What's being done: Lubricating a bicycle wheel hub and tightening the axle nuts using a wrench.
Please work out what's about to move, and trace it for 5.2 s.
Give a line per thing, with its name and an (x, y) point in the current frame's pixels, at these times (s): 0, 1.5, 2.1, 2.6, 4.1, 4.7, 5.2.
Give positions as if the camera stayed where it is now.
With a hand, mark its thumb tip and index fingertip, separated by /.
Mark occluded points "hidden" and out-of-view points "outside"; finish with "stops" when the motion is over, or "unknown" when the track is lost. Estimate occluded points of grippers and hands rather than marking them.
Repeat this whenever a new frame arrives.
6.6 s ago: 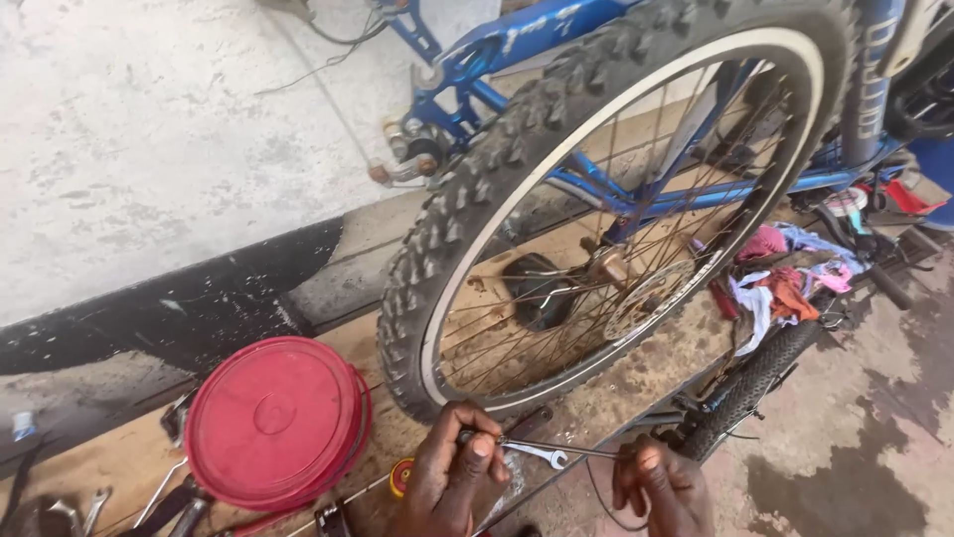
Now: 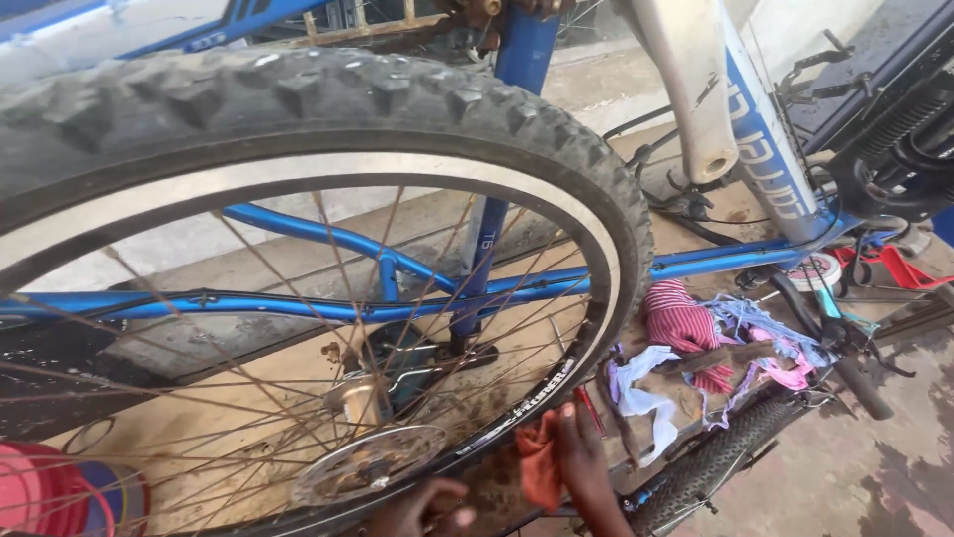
orange rag: (538, 459) outside outside outside (461, 511) (429, 514) (385, 536)
left hand: (471, 509)/(464, 493) outside outside (339, 520)/(293, 438) outside/(419, 529) outside/(404, 529) outside/(395, 504)
right hand: (568, 407)/(549, 421) (455, 521)/(456, 499) outside/(475, 493) outside/(419, 478) outside outside/(461, 527) outside

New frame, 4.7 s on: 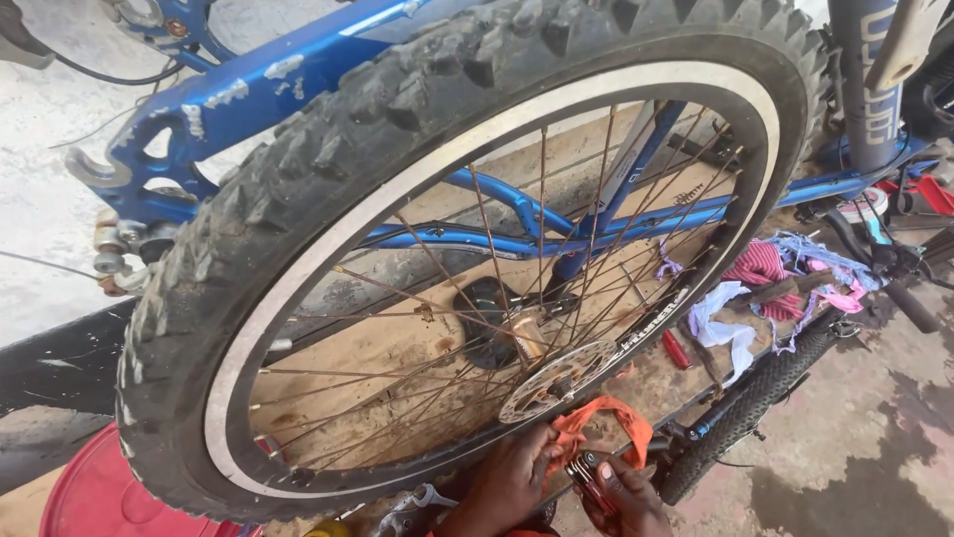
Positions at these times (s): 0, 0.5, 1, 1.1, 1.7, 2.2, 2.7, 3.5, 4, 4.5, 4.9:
orange rag: (599, 424) (577, 441) (562, 447) (559, 449) (555, 458) (564, 443) stops
folding hex key multi-tool: (593, 486) (619, 475) (664, 467) (667, 469) (651, 417) (657, 395) (658, 362) (633, 385) (631, 457) (614, 443) (610, 448)
left hand: (547, 460)/(561, 447) (549, 448)/(558, 422) (507, 460)/(517, 440) (501, 472)/(520, 431) (531, 482)/(531, 471) (579, 434)/(511, 379) (591, 378)/(540, 338) (577, 388)/(526, 346) (574, 380)/(521, 341) (566, 391)/(517, 345) (571, 402)/(518, 349)
right hand: (599, 465)/(588, 451) (628, 459)/(613, 454) (679, 475)/(658, 449) (638, 477)/(640, 427) (624, 425)/(616, 395) (636, 402)/(612, 382) (627, 372)/(612, 373) (627, 393)/(603, 391) (609, 476)/(600, 405) (603, 444)/(574, 393) (605, 454)/(576, 396)

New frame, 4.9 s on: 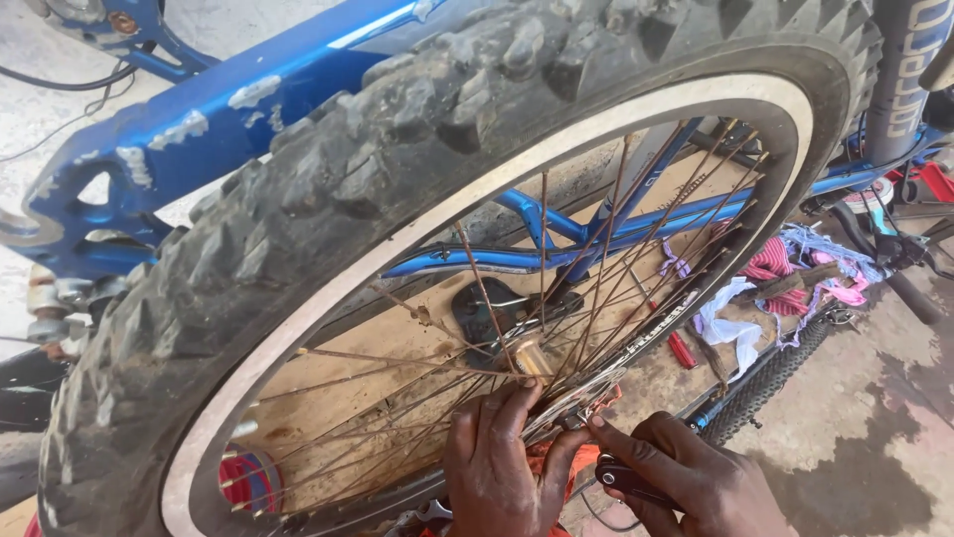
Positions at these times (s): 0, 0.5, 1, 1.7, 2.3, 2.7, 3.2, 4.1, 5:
folding hex key multi-tool: (629, 480) (599, 471) (611, 459) (603, 470) (598, 468) (594, 467) (623, 484) (603, 455) (604, 446)
left hand: (588, 435)/(531, 381) (581, 427)/(525, 379) (587, 427)/(534, 378) (582, 426)/(539, 383) (579, 440)/(539, 388) (576, 434)/(539, 381) (583, 431)/(540, 384) (583, 431)/(550, 397) (580, 432)/(587, 427)
right hand: (623, 485)/(591, 424) (598, 469)/(579, 421) (607, 460)/(580, 416) (569, 498)/(579, 425) (631, 461)/(628, 444) (605, 456)/(582, 428) (581, 498)/(598, 410) (569, 446)/(590, 421) (575, 440)/(594, 421)

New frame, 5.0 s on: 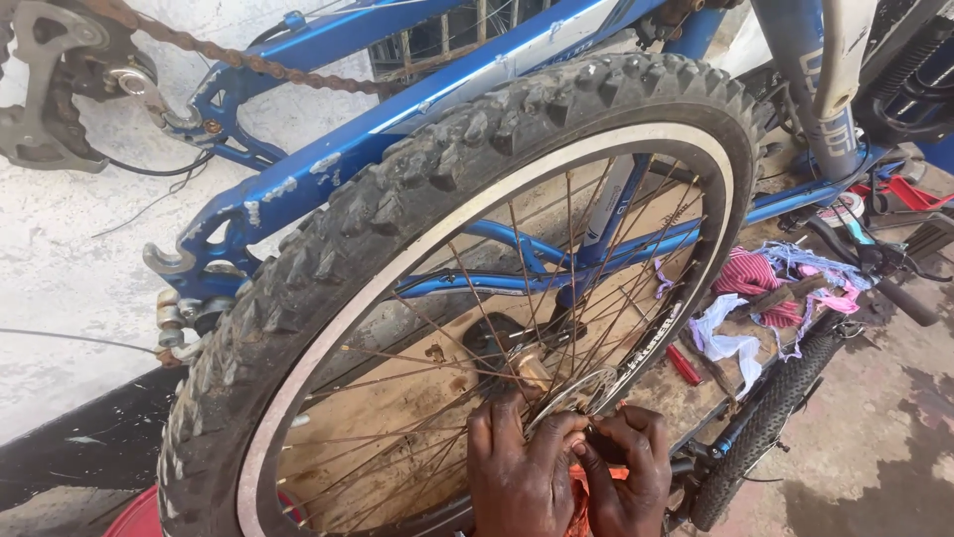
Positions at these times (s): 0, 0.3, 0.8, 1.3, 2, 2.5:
folding hex key multi-tool: (605, 446) (597, 459) (613, 463) (619, 449) (630, 466) outside
left hand: (575, 423)/(581, 418) (574, 424)/(584, 418) (570, 438)/(582, 421) (579, 433)/(582, 421) (566, 448)/(583, 410) (572, 533)/(571, 507)
right hand: (578, 442)/(595, 424) (569, 468)/(583, 434) (571, 467)/(591, 404) (581, 433)/(587, 426) (584, 455)/(599, 456) outside

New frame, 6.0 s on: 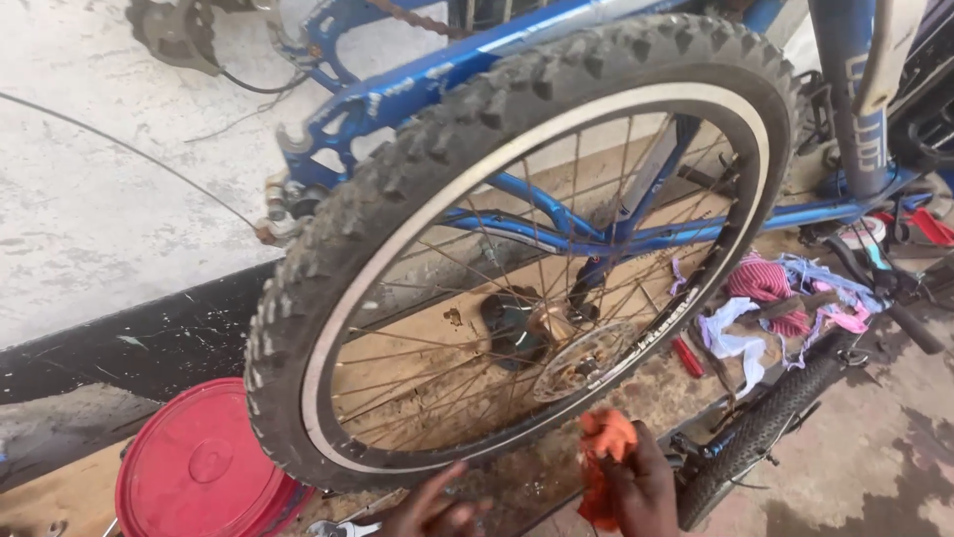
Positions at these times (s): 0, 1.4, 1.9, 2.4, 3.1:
orange rag: (604, 455) (624, 462) (594, 477) (548, 477) (462, 493)
left hand: (463, 511)/(461, 465) (605, 493)/(596, 513) (580, 492)/(577, 499) (551, 481)/(554, 498) (467, 464)/(484, 462)
right hand: (597, 448)/(601, 416) (609, 493)/(596, 478) unknown

